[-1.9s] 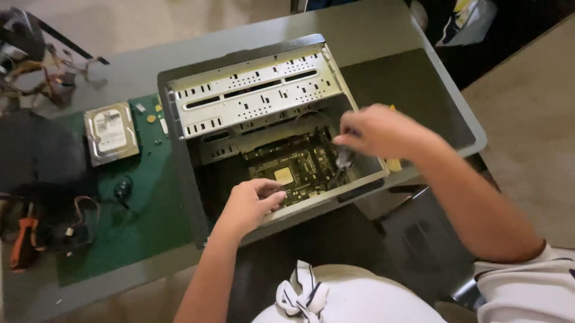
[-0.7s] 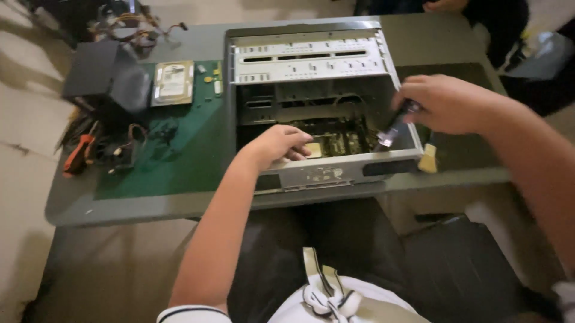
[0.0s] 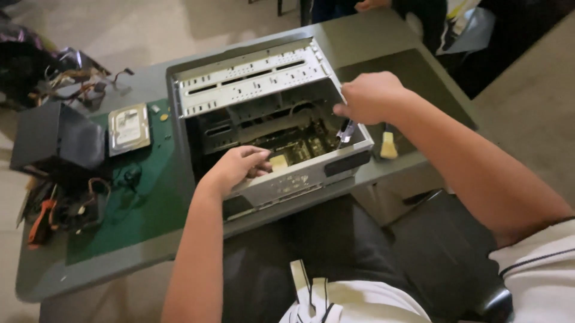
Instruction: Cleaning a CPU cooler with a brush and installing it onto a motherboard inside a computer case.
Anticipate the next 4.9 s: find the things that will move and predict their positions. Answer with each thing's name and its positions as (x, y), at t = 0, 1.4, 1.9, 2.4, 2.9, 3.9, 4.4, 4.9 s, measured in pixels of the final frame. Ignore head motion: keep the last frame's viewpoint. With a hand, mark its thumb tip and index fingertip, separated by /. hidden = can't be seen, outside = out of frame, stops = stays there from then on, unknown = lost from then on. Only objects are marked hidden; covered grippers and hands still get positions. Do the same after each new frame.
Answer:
long screwdriver with dark translucent handle: (346, 132) (331, 136) (331, 139) (329, 138) (335, 136) (305, 117) (330, 134) (332, 148)
left hand: (267, 155)/(269, 153) (266, 154)/(268, 152) (268, 155)/(268, 152) (265, 159)/(268, 154) (264, 156)/(268, 154) (278, 165)/(274, 176) (292, 187)/(284, 185) (291, 183)/(287, 185)
right hand: (334, 114)/(358, 109) (344, 132)/(330, 115) (337, 139)/(331, 112) (321, 129)/(350, 121) (329, 119)/(346, 112) (316, 104)/(309, 112) (351, 128)/(350, 124) (355, 153)/(345, 137)

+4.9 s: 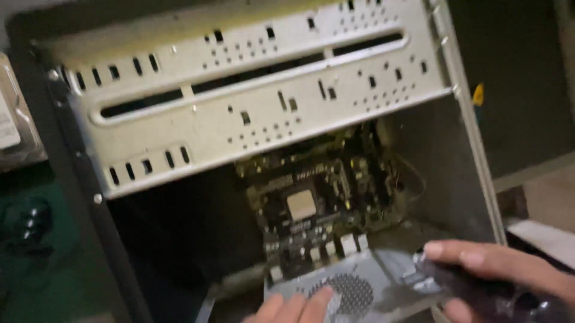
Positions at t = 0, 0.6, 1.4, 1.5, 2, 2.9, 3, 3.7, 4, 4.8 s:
long screwdriver with dark translucent handle: (431, 265) (464, 280) (441, 233) (412, 229) (392, 202) outside outside outside (96, 203) (115, 210)
left hand: (345, 312)/(330, 287) outside/(327, 292) outside/(300, 322) outside outside outside outside outside (113, 234)/(103, 232) (126, 248)/(123, 245)
right hand: outside/(468, 258) (496, 291)/(538, 313) (443, 277)/(477, 275) (421, 285)/(444, 283) (415, 271)/(429, 274) outside outside outside/(341, 305) (335, 304)/(331, 291) outside

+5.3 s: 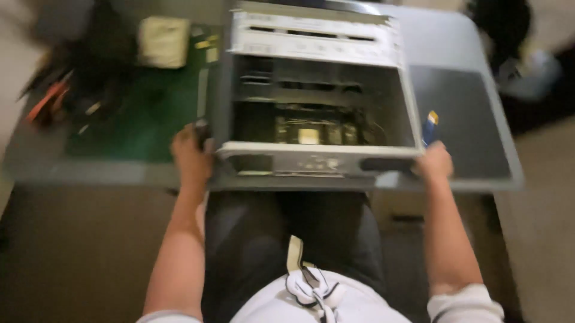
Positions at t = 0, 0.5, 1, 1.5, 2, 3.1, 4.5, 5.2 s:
paintbrush with blue and yellow handle: (430, 136) (482, 97) (383, 121) (376, 122) (378, 120) (377, 4) (405, 29) (390, 26)
CPU cooler with black fan and finned heatsink: (92, 106) (92, 106) (92, 106) (96, 104) (93, 124) outside (295, 20) (287, 21)
left hand: (208, 142)/(190, 125) (208, 147)/(192, 134) (125, 142)/(106, 129) (114, 112)/(69, 104) (102, 131)/(80, 132) (313, 18)/outside (280, 2)/(293, 8) outside/(283, 2)
right hand: (418, 155)/(431, 153) (464, 117)/(481, 80) (357, 112)/(357, 113) (351, 116)/(353, 118) (357, 113)/(358, 116) outside (378, 18)/(357, 22) (370, 18)/(352, 19)

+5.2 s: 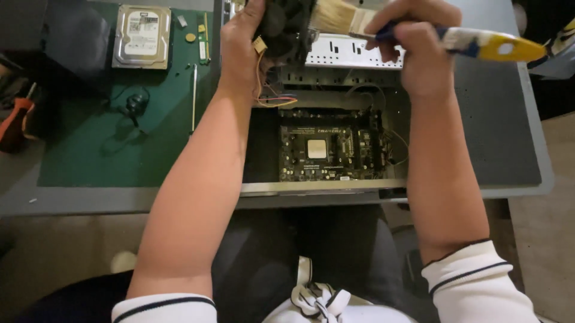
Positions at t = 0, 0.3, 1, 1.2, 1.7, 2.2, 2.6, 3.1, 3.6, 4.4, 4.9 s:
paintbrush with blue and yellow handle: (427, 36) (414, 42) (394, 52) (385, 47) (385, 43) (374, 46) (369, 48) (375, 47) (396, 36) (351, 49) (416, 53)
CPU cooler with black fan and finned heatsink: (286, 27) (283, 28) (269, 21) (280, 20) (303, 16) (308, 17) (318, 22) (318, 15) outside (312, 1) outside
left hand: (260, 2)/outside outside (234, 1)/(258, 12) outside/(265, 8) (322, 37)/outside (326, 37)/outside (309, 34)/outside (319, 29)/outside (286, 28)/(284, 9) outside (265, 3)/outside
right hand: (401, 27)/(374, 25) (384, 33)/(358, 35) (365, 49)/(342, 53) (351, 38)/(341, 29) (359, 13)/outside (323, 42)/(347, 4) (313, 58)/outside (319, 46)/(350, 5) (340, 19)/outside (323, 27)/(330, 10) (392, 22)/outside

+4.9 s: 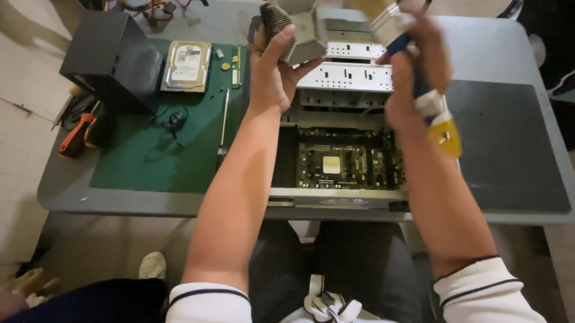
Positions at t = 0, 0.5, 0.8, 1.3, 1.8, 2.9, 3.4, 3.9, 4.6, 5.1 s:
paintbrush with blue and yellow handle: (416, 76) (373, 96) (370, 96) (377, 86) (375, 81) (393, 73) (395, 67) (420, 64) (385, 84) (387, 75)
CPU cooler with black fan and finned heatsink: (295, 32) (286, 33) (288, 38) (289, 41) (288, 43) (294, 51) (310, 57) (312, 55) (305, 39) (296, 28)
left hand: (289, 38)/(285, 16) (286, 33)/(286, 17) (289, 40)/(289, 27) (286, 40)/(288, 29) (284, 40)/(286, 28) (305, 51)/(301, 51) (319, 64)/(314, 57) (326, 76)/(317, 49) (328, 71)/(314, 36) (317, 62)/(296, 20)
right hand: (394, 51)/(398, 33) (349, 85)/(333, 79) (345, 82)/(332, 71) (359, 70)/(350, 63) (352, 67)/(342, 58) (367, 55)/(355, 47) (376, 47)/(361, 48) (391, 49)/(375, 53) (362, 69)/(346, 73) (364, 64)/(352, 70)

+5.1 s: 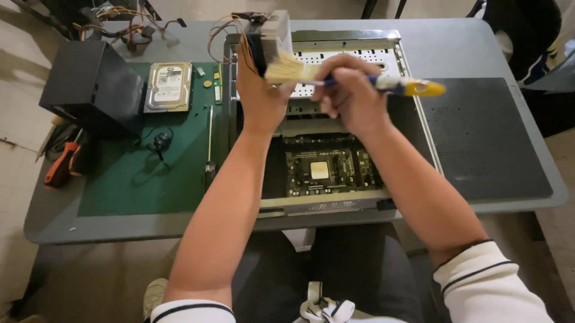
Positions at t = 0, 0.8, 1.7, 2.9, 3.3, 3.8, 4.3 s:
paintbrush with blue and yellow handle: (355, 80) (367, 77) (330, 104) (331, 104) (344, 107) (329, 111) (344, 98)
CPU cooler with black fan and finned heatsink: (267, 43) (263, 45) (269, 51) (263, 54) stops
left hand: (291, 73)/(266, 36) (290, 71)/(269, 40) (273, 50)/(264, 43) (266, 51)/(261, 44) (263, 51)/(259, 43) (268, 53)/(264, 48) (266, 52)/(263, 51)
right hand: (332, 72)/(322, 78) (342, 68)/(327, 75) (308, 103)/(301, 114) (309, 102)/(306, 111) (316, 101)/(313, 112) (309, 108)/(306, 119) (319, 90)/(312, 100)

